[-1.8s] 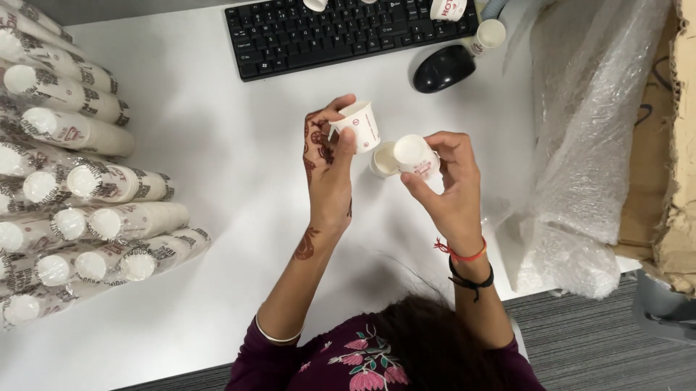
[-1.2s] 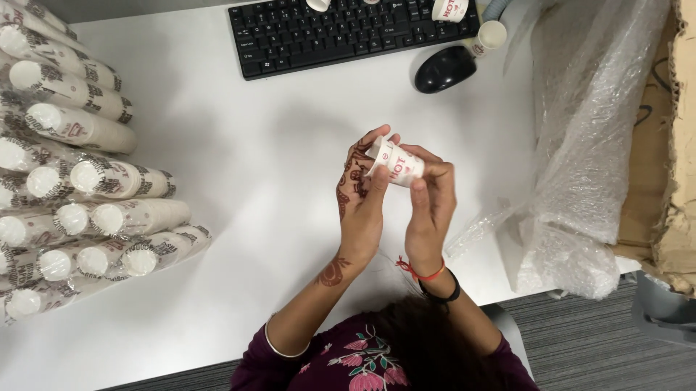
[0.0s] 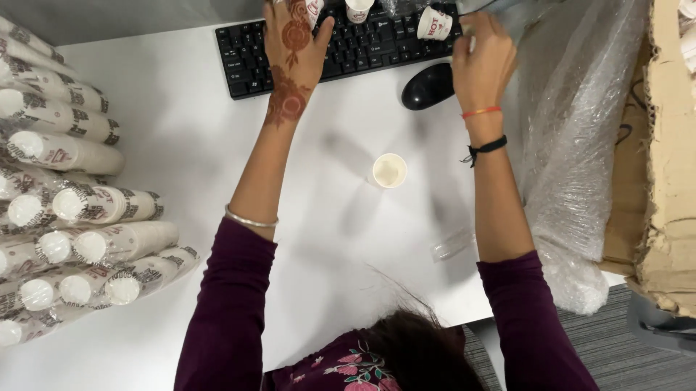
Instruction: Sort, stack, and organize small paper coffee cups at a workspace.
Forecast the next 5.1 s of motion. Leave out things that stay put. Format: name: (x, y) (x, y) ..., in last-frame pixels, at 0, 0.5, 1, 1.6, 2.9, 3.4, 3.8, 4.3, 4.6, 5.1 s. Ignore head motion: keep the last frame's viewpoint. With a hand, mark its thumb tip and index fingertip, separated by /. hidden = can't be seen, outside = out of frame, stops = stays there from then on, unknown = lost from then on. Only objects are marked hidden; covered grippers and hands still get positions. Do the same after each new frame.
white paper cup with red print: (313, 13) (338, 65) (379, 153) hidden hidden hidden hidden hidden hidden hidden
white paper cup with red print: (358, 9) (373, 2) (398, 133) (405, 168) hidden hidden hidden hidden hidden hidden
white paper cup with HOT print: (435, 24) (445, 40) (454, 54) (450, 149) (445, 213) hidden hidden hidden hidden hidden
white paper cup: (471, 45) hidden hidden (457, 183) hidden hidden hidden hidden hidden hidden
left hand: (332, 19)/outside (370, 8)/outside (395, 147)/(392, 136) (408, 187)/(390, 155) (421, 205)/(407, 140) (435, 214)/(419, 152) (510, 232)/(481, 144) outside outside (633, 193)/(601, 145)
right hand: (470, 37)/(467, 21) (413, 49)/(401, 31) (446, 72)/(450, 44) (458, 127)/(461, 125) (415, 153)/(471, 153) (582, 213)/(600, 208) unknown

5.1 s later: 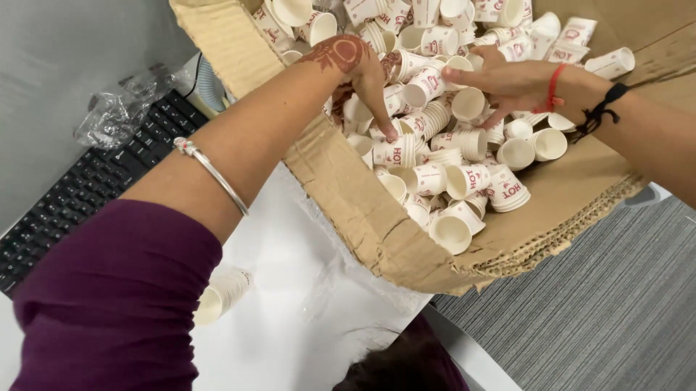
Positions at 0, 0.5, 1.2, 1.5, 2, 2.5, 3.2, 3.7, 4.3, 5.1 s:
bunch of paper cups: (426, 96) (420, 108) (415, 89) (224, 122) (124, 255) (149, 261) (61, 273) hidden hidden hidden
bunch of paper cups: hidden hidden hidden hidden hidden hidden hidden (406, 145) (400, 111) (48, 207)
left hand: (387, 143)/(354, 105) (402, 146)/(377, 123) (404, 136)/(372, 92) (219, 182)/(212, 73) (148, 280)/(99, 218) (157, 269)/(115, 239) (361, 159)/(334, 54) (420, 123)/(413, 72) (380, 155)/(365, 124) (88, 302)/outside
right hand: (449, 78)/(473, 50) (461, 66)/(437, 78) (412, 83)/(409, 45) (192, 83)/(199, 60) (102, 268)/(105, 238) (50, 184)/(27, 146) (480, 185)/(459, 86) (425, 177)/(428, 90) (414, 111)/(425, 61) (30, 244)/outside

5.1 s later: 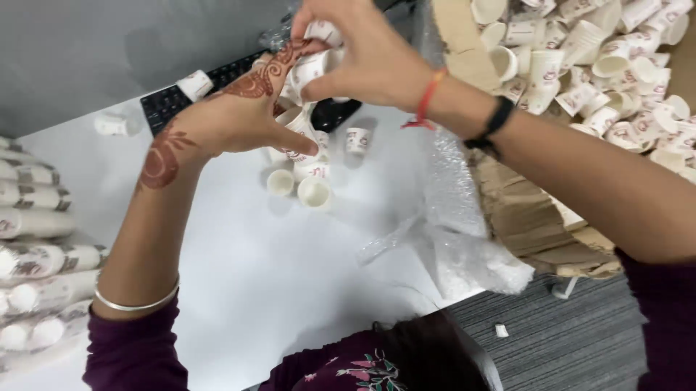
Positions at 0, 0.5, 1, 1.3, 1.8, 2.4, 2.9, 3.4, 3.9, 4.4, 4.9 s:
tall stack of paper cups: (314, 193) (314, 193) (314, 193) (314, 193) (314, 193) (314, 193) (314, 193) (314, 193) (314, 193) (314, 193) (332, 187)
bunch of paper cups: (310, 81) (286, 115) (283, 116) (283, 116) hidden hidden hidden hidden hidden hidden hidden
bunch of paper cups: hidden hidden hidden (552, 200) (540, 192) (545, 197) (585, 143) outside (322, 100) (287, 123) (287, 123)
left hand: (314, 154)/(313, 42) (289, 145)/(276, 78) (578, 126)/(603, 68) (540, 196)/(540, 165) (492, 207)/(501, 177) (500, 195)/(504, 175) (475, 150)/(492, 122) (374, 119)/(387, 67) (323, 138)/(319, 86) (311, 183)/(291, 151) (330, 204)/(305, 169)
right hand: (311, 93)/(305, 41) (346, 104)/(329, 57) (651, 239)/(649, 155) (585, 247)/(575, 159) (556, 224)/(537, 153) (541, 214)/(519, 184) (569, 150)/(551, 125) outside (323, 100)/(329, 75) (378, 121)/(375, 99) (369, 190)/(351, 164)

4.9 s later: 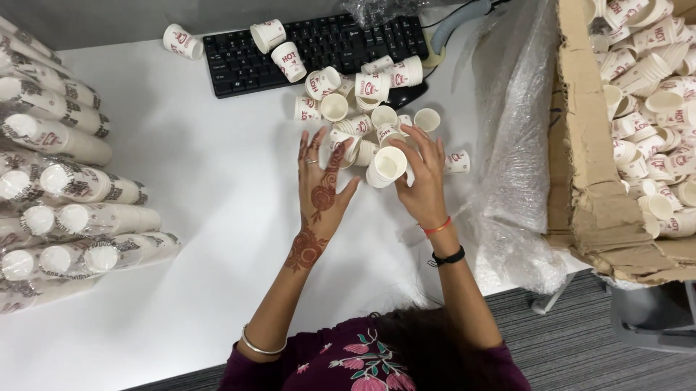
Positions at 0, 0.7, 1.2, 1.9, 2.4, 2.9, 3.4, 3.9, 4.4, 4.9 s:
tall stack of paper cups: (386, 167) (402, 175) (382, 176) (380, 168) (380, 168) (380, 168) (380, 168) (380, 161) (376, 167) (361, 175)
short stack of paper cups: (357, 152) (366, 148) (384, 158) hidden hidden hidden hidden hidden hidden hidden
nested white paper cups: hidden hidden hidden (316, 171) (338, 207) (337, 196) (385, 163) hidden hidden hidden
white paper cup with HOT print: hidden (428, 160) (428, 160) (429, 159) (436, 155) (385, 167) hidden hidden hidden hidden
clear printed plastic sleeve: (381, 9) (381, 9) (381, 9) (381, 9) (381, 9) (381, 9) (381, 9) (381, 9) (371, 5) (318, 127)
left hand: (356, 179)/(341, 135) (367, 157)/(345, 128) (378, 177)/(381, 172) (358, 215)/(351, 179) (335, 200)/(337, 186) (323, 185)/(328, 183) (393, 155)/(388, 145) (402, 175)/(390, 149) (395, 184)/(381, 147) (307, 153)/(263, 130)
right hand: (398, 172)/(390, 141) (387, 193)/(429, 156) (368, 197)/(410, 152) (414, 186)/(424, 152) (440, 174)/(446, 147) (377, 199)/(376, 154) (422, 181)/(446, 136) (416, 48)/(402, 33) (414, 9)/(415, 3) (373, 155)/(386, 137)

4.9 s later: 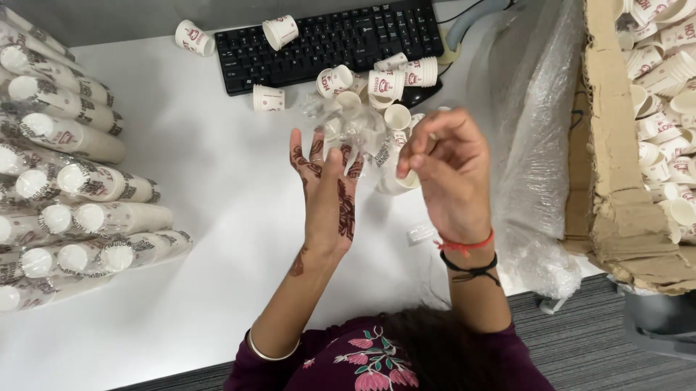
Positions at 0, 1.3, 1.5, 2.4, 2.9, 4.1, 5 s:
tall stack of paper cups: (398, 177) (430, 171) (452, 166) (428, 160) (426, 165) (385, 165) (365, 178)
clear printed plastic sleeve: (350, 126) (314, 144) (321, 150) (348, 169) (349, 173) (346, 179) (364, 173)
left hand: (341, 153)/(291, 127) (359, 172)/(355, 158) (349, 169)/(336, 155) (367, 181)/(355, 140) (367, 183)/(363, 140) (375, 191)/(368, 138) (370, 185)/(367, 151)
right hand: (410, 156)/(425, 139) (386, 195)/(445, 160) (391, 193)/(456, 143) (362, 200)/(454, 116) (362, 189)/(453, 129) (395, 180)/(399, 159) (364, 204)/(367, 179)

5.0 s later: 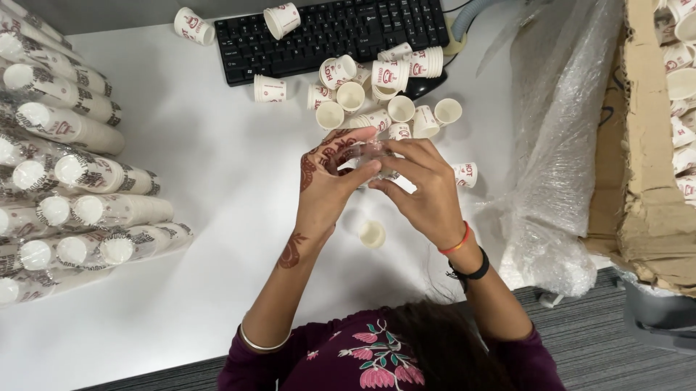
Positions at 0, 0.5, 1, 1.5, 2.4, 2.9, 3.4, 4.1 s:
tall stack of paper cups: (373, 161) (375, 169) (372, 162) (307, 186) (171, 174) stops
clear printed plastic sleeve: (373, 155) (374, 162) (372, 162) (307, 186) (171, 172) stops
white paper cup with red print: (372, 234) (372, 234) (372, 234) (372, 234) (372, 234) (372, 234) (315, 101) (352, 149)
short stack of paper cups: (372, 121) (372, 121) (372, 121) (372, 121) (372, 121) (372, 121) (384, 111) (380, 164)
white paper cup with red print: (399, 131) (399, 131) (399, 131) (399, 131) (399, 131) (399, 131) (409, 132) (424, 133)
left hand: (379, 168)/(375, 133) (367, 176)/(363, 164) (377, 186)/(371, 168) (255, 180)/(278, 178) (205, 244)/(211, 227) (331, 186)/(306, 162) (317, 111)/(298, 97) (329, 159)/(331, 156)
right hand: (372, 187)/(376, 161) (385, 160)/(384, 146) (378, 187)/(377, 174) (304, 220)/(322, 153) (197, 198)/(174, 163) (342, 185)/(335, 166) (396, 129)/(375, 110) (421, 170)/(425, 140)

